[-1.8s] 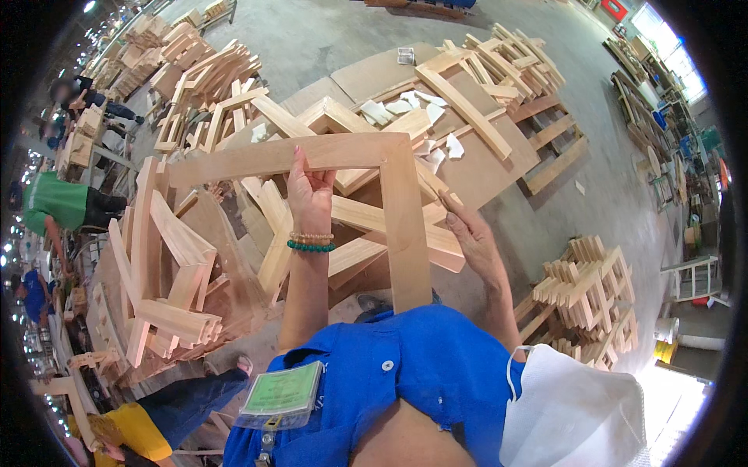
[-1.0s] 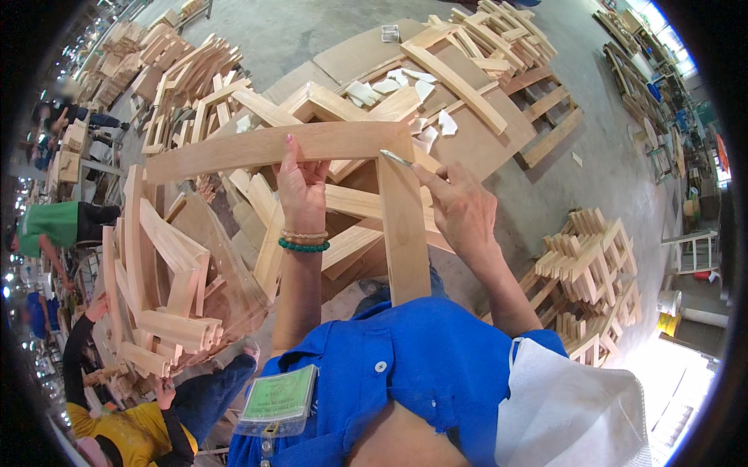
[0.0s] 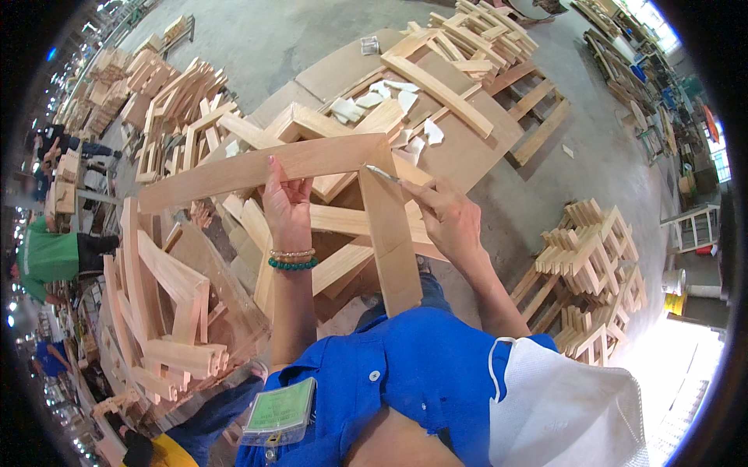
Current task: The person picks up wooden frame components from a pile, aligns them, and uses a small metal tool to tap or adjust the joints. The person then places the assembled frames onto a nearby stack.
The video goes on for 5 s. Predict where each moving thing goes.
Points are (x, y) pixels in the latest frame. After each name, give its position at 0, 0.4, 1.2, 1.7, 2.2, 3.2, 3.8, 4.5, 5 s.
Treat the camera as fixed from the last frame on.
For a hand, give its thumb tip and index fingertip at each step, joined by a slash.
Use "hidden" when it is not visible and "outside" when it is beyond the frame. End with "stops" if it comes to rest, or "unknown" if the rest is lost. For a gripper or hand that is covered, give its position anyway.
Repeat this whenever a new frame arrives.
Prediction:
small metal knife: (386, 175) (503, 160) (553, 184) (518, 167) (495, 143) (469, 120) hidden hidden hidden
L-shaped wooden frame piece: (313, 158) (312, 106) (503, 59) (482, 55) (470, 45) (433, 56) stops
L-shaped wooden frame piece: hidden hidden hidden hidden hidden (140, 278) (140, 278) (114, 260) (94, 294)
left hand: (269, 158)/(276, 154) (349, 105)/(316, 84) (505, 107)/(477, 62) (475, 26)/(454, 31) (411, 124)/(406, 110) (366, 216)/(355, 204) (160, 289)/(139, 291) (125, 288)/(103, 288) (69, 343)/(68, 333)
right hand: (422, 203)/(408, 183) (496, 175)/(496, 158) (529, 191)/(512, 190) (490, 169)/(484, 161) (480, 97)/(480, 104) (461, 102)/(460, 106) (477, 133)/(477, 134) (491, 186)/(492, 188) (472, 160)/(467, 152)

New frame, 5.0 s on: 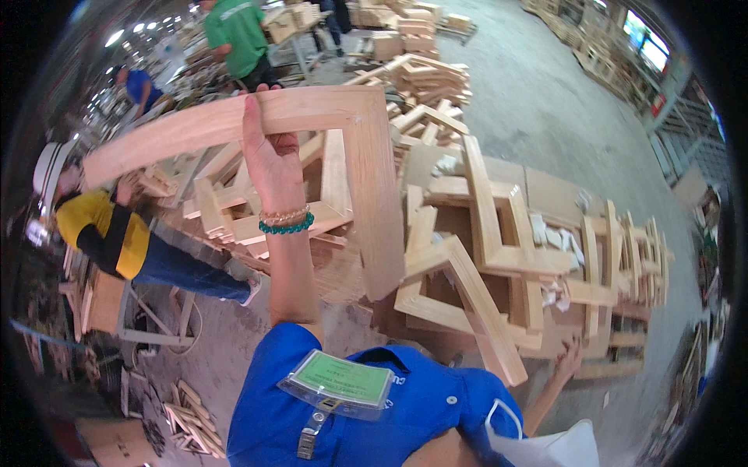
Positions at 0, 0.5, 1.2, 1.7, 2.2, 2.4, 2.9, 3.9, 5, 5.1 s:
small metal knife: hidden (531, 277) (553, 307) (556, 300) (608, 380) (611, 380) (595, 364) (570, 353) (491, 295) (491, 295)
L-shaped wooden frame piece: (298, 110) (462, 182) (510, 244) (512, 237) (543, 245) (540, 298) (454, 316) stops
L-shaped wooden frame piece: (335, 177) (335, 177) (335, 177) (335, 177) (335, 177) (335, 177) (335, 177) (336, 167) (477, 228) (475, 230)
left hand: (252, 100)/(254, 94) (450, 158)/(448, 155) (523, 219)/(521, 217) (521, 213)/(520, 209) (576, 265)/(562, 241) (534, 321)/(537, 288) (459, 325)/(474, 308) (351, 155)/(345, 159) (489, 208)/(478, 206) (488, 209)/(477, 206)
right hand: (573, 344)/(575, 336) (538, 321)/(546, 296) (551, 347)/(560, 324) (553, 338)/(564, 318) (594, 376)/(600, 364) (594, 379)/(599, 368) (578, 370)/(578, 361) (564, 350)/(566, 341) (500, 328)/(499, 309) (501, 328)/(500, 309)

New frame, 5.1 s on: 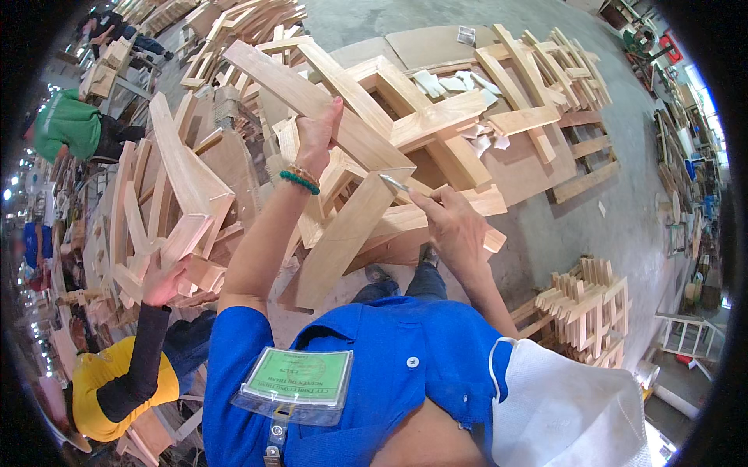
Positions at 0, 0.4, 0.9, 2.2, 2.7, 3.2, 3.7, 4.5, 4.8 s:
small metal knife: (397, 184) (416, 172) hidden (453, 180) (438, 199) (488, 197) (465, 156) (354, 167) (355, 160)
L-shaped wooden frame piece: (346, 128) (350, 125) (411, 177) (404, 168) (394, 164) (400, 163) stops
L-shaped wooden frame piece: (181, 169) (181, 169) (181, 169) (181, 169) (181, 169) (184, 177) (181, 140) (281, 158) (286, 155)
left hand: (342, 100)/(333, 105) (352, 96)/(347, 100) (430, 204)/(420, 157) (230, 206)/(224, 196) (311, 191)/(291, 169) (183, 163)/(190, 165) (164, 131)/(172, 124) (262, 150)/(261, 150) (270, 147)/(267, 145)
right hand: (433, 212)/(417, 194) (445, 204)/(436, 181) (510, 206)/(536, 178) (455, 204)/(458, 193) (438, 215)/(443, 177) (480, 198)/(488, 183) (473, 182)/(464, 165) (401, 190)/(375, 173) (399, 185)/(376, 168)

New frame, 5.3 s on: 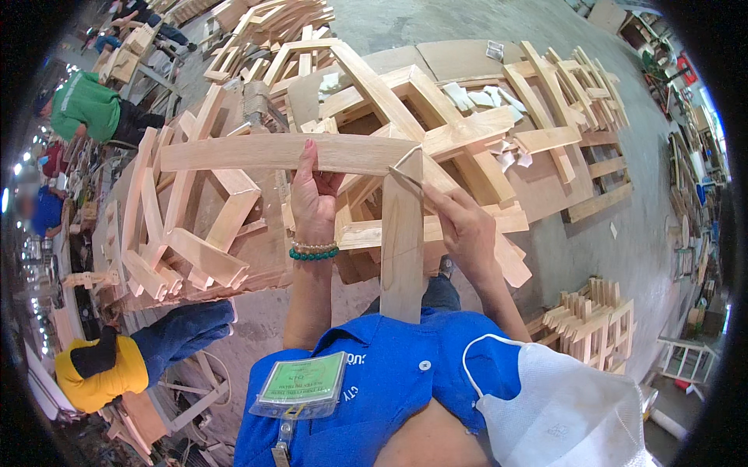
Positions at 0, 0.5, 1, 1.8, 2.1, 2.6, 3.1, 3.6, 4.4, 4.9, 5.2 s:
small metal knife: (407, 177) (489, 149) (443, 191) (399, 244) (515, 199) (510, 245) (518, 259) hidden hidden hidden hidden
L-shaped wooden frame piece: (337, 153) (337, 145) (270, 163) (275, 176) (298, 135) (417, 215) (463, 211) (512, 188) (563, 103) (541, 107) (542, 116)
left hand: (309, 143)/(307, 139) (302, 130)/(310, 125) (218, 97)/(218, 114) (218, 119)/(221, 138) (254, 85)/(299, 86) (464, 225)/(429, 210) (494, 230)/(462, 211) (539, 172)/(534, 158) (382, 237)/(375, 231) (398, 226)/(392, 221) (392, 226)/(385, 222)
right hand: (445, 210)/(429, 187) (502, 178)/(499, 157) (471, 218)/(461, 191) (451, 256)/(429, 244) (515, 224)/(509, 206) (526, 237)/(527, 225) (527, 256)/(521, 245) (544, 227)/(540, 225) (584, 121)/(582, 127) (569, 130)/(566, 134) (573, 148)/(571, 148)

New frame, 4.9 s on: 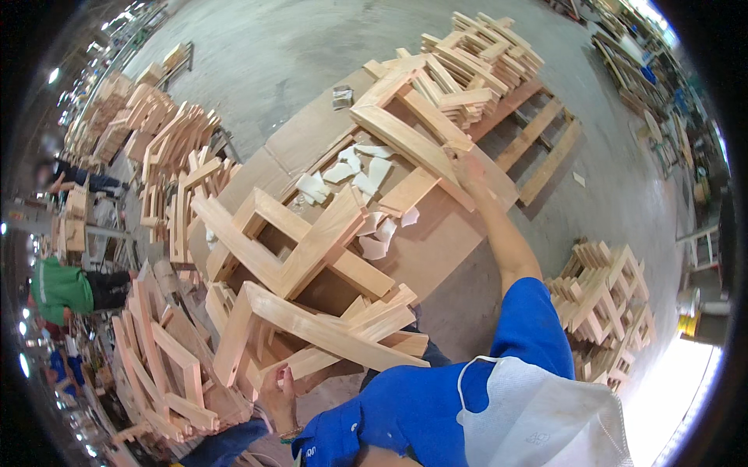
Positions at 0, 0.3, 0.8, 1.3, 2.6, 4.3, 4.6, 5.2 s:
L-shaped wooden frame piece: hidden hidden hidden hidden hidden (128, 380) (142, 390) (173, 376)
left hand: (287, 371)/(283, 366) (285, 370)/(281, 366) (291, 367)/(287, 362) (295, 371)/(290, 367) (300, 374)/(294, 372) (135, 386)/(125, 383) (116, 401)/(118, 384) (132, 395)/(132, 366)
right hand: (444, 150)/(448, 152) (461, 166)/(462, 163) (467, 154)/(460, 149) (466, 156)/(461, 153) (399, 108)/(397, 105) (445, 264)/(443, 253) (349, 295)/(341, 274) (237, 417)/(217, 416)

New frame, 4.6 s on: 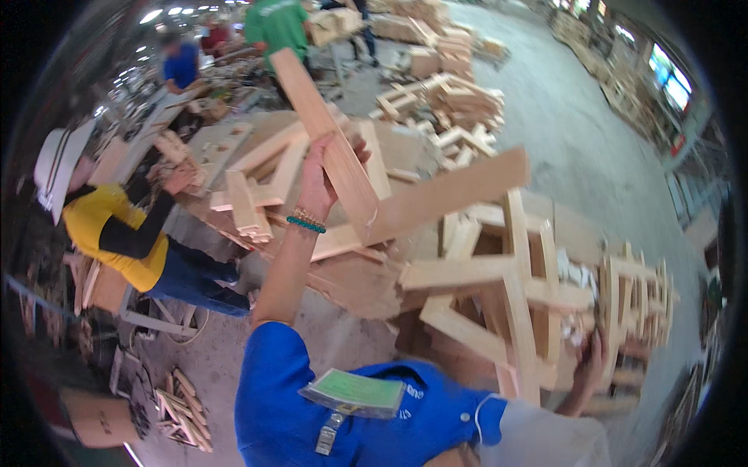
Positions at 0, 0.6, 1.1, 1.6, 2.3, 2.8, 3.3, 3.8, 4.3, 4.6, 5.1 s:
small metal knife: hidden (511, 296) (503, 324) (559, 348) (554, 326) (543, 326) (575, 320) (597, 332) (587, 372) (579, 397) hidden
L-shaped wooden frame piece: (341, 169) (456, 231) (445, 237) (481, 234) (512, 268) (505, 278) (507, 284) (521, 269) (593, 306) (536, 347) (523, 338)
left hand: (327, 132)/(347, 134) (445, 180)/(468, 175) (434, 192)/(455, 187) (442, 184)/(474, 176) (498, 250)/(500, 250) (490, 262)/(494, 261) (492, 267)/(495, 269) (508, 244)/(509, 245) (583, 330)/(594, 294) (531, 363)/(550, 341) (511, 348)/(534, 340)
right hand: (593, 339)/(594, 326) (533, 328)/(529, 310) (521, 347)/(517, 333) (563, 367)/(567, 348) (554, 361)/(563, 340) (549, 362)/(554, 343) (569, 356)/(575, 337) (592, 355)/(598, 343) (610, 409)/(619, 398) (587, 403)/(600, 384) (549, 389)/(557, 368)

